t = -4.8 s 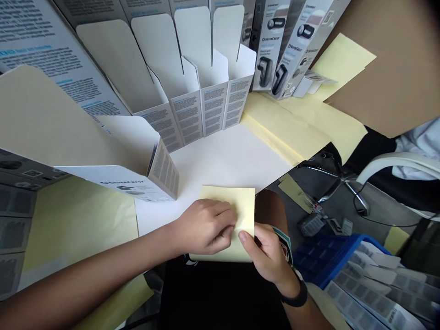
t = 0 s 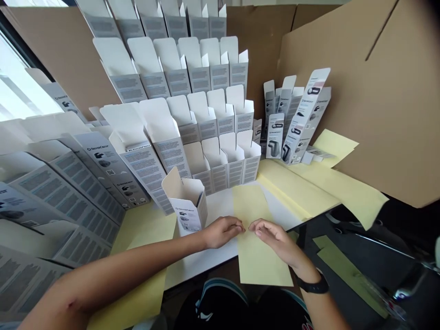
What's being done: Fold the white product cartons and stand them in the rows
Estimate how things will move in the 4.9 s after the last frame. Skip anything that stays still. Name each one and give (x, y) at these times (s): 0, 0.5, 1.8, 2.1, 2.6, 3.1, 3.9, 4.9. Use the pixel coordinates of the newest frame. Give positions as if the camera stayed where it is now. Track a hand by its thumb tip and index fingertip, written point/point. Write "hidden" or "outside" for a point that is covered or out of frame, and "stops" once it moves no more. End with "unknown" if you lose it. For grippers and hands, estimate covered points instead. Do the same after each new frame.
white product carton: (188, 206) (188, 206) (232, 226) (230, 223) (227, 223) stops
left hand: (243, 228)/(244, 234) (211, 238)/(206, 231) (224, 221)/(221, 200) (228, 258)/(235, 232) (229, 254)/(235, 231) (229, 254)/(235, 230) (229, 252)/(233, 229) (228, 259)/(233, 228)
right hand: (255, 229)/(255, 235) (256, 230)/(257, 236) (263, 224)/(263, 230) (261, 229)/(261, 233) (239, 246)/(234, 253) (238, 251)/(242, 258) (235, 250)/(239, 256) (232, 247)/(231, 242)

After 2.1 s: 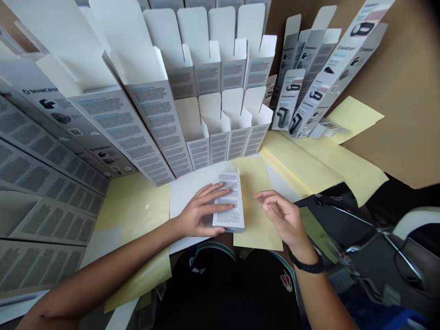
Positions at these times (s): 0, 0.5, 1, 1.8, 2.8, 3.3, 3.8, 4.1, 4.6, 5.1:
white product carton: (229, 199) (225, 199) (226, 198) (225, 197) (222, 198) (224, 196) (228, 196) (228, 197) (228, 191) (257, 160)
left hand: (225, 233)/(234, 208) (226, 230)/(234, 207) (226, 229)/(234, 206) (227, 227)/(232, 205) (225, 234)/(232, 204) (228, 230)/(233, 205) (227, 230)/(233, 204) (222, 237)/(225, 191) (222, 228)/(219, 177) (226, 230)/(222, 182)
right hand: (264, 205)/(263, 209) (239, 224)/(234, 230) (237, 229)/(240, 234) (234, 226)/(238, 232) (230, 222)/(229, 218) (228, 223)/(228, 215) (232, 223)/(228, 205) (241, 227)/(243, 192) (239, 217)/(239, 190) (245, 191)/(255, 156)

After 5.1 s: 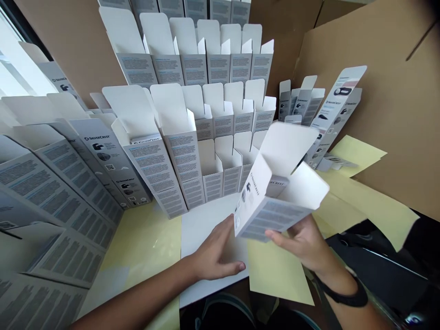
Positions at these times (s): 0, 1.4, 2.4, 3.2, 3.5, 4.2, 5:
white product carton: (275, 197) (223, 125) (212, 140) stops
right hand: (265, 229)/(272, 192) (220, 148)/(222, 128) (210, 160)/(215, 120) (207, 128)/(208, 108) (207, 128)/(209, 109) (215, 140)/(231, 99) (139, 235)/(134, 199)

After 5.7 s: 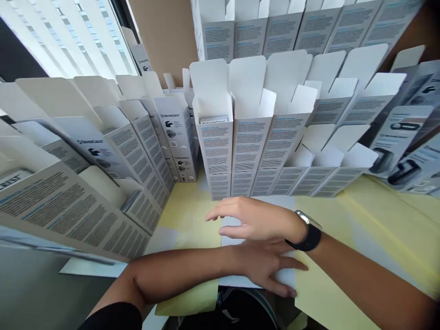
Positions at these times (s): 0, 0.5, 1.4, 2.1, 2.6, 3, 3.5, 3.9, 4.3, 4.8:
yellow sticker backing sheet: (330, 270) (330, 270) (330, 270) (330, 270) (330, 270) (331, 284) (297, 317) (300, 322) (303, 319) (319, 320)
white product carton: (137, 204) (137, 204) (133, 208) (201, 204) (235, 211) (229, 204) stops
left hand: (295, 302)/(309, 267) (289, 305)/(310, 275) (290, 297)/(308, 295) unknown
right hand: (221, 231)/(204, 223) (181, 240)/(158, 217) (145, 210)/(134, 204) (214, 226)/(214, 230) (259, 227)/(249, 209) (381, 323)/(366, 310) outside (321, 315)/(307, 324) (324, 322)/(310, 322) (343, 309)/(331, 307)

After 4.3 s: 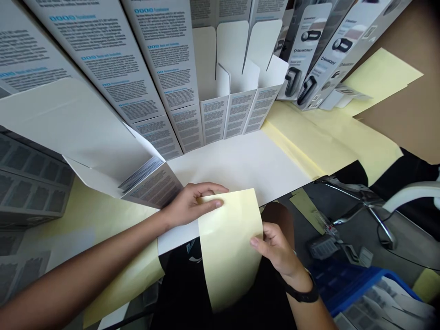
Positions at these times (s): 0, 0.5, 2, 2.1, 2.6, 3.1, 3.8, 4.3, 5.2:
yellow sticker backing sheet: (230, 246) (243, 238) (241, 243) (240, 244) (238, 242) (251, 218) (248, 198) (250, 216) (250, 216)
left hand: (224, 201)/(227, 194) (224, 207)/(225, 187) (232, 241)/(219, 238) (230, 238)/(218, 237) (219, 229)/(211, 234) (217, 207)/(214, 214) (213, 186)/(212, 198) (216, 188)/(213, 203) (222, 191)/(212, 206)
right hand: (249, 236)/(242, 239) (263, 217)/(257, 219) (236, 246)/(227, 226) (238, 245)/(229, 226) (241, 246)/(231, 243) (250, 234)/(241, 228) (248, 158)/(252, 141) (239, 201)/(222, 195) (232, 204)/(226, 207)

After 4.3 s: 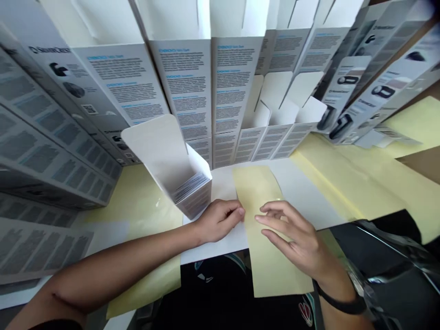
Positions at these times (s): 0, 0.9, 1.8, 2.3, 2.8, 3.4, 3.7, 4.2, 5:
white product carton: (187, 185) (187, 185) (187, 185) (220, 203) (274, 209) (287, 214) (282, 209) stops
left hand: (246, 210)/(240, 224) (252, 213)/(238, 226) (194, 251)/(149, 238) (222, 229)/(205, 176) (279, 197)/(263, 171) (279, 256)/(299, 231) (278, 250)/(299, 230) (274, 248)/(295, 225) (273, 246)/(296, 226)
right hand: (268, 227)/(254, 218) (266, 230)/(257, 231) (280, 232)/(266, 218) (294, 255)/(277, 238) (352, 275)/(344, 276) (309, 267)/(302, 269) (304, 257)/(299, 252) (291, 248)/(283, 223) (290, 247)/(276, 232)

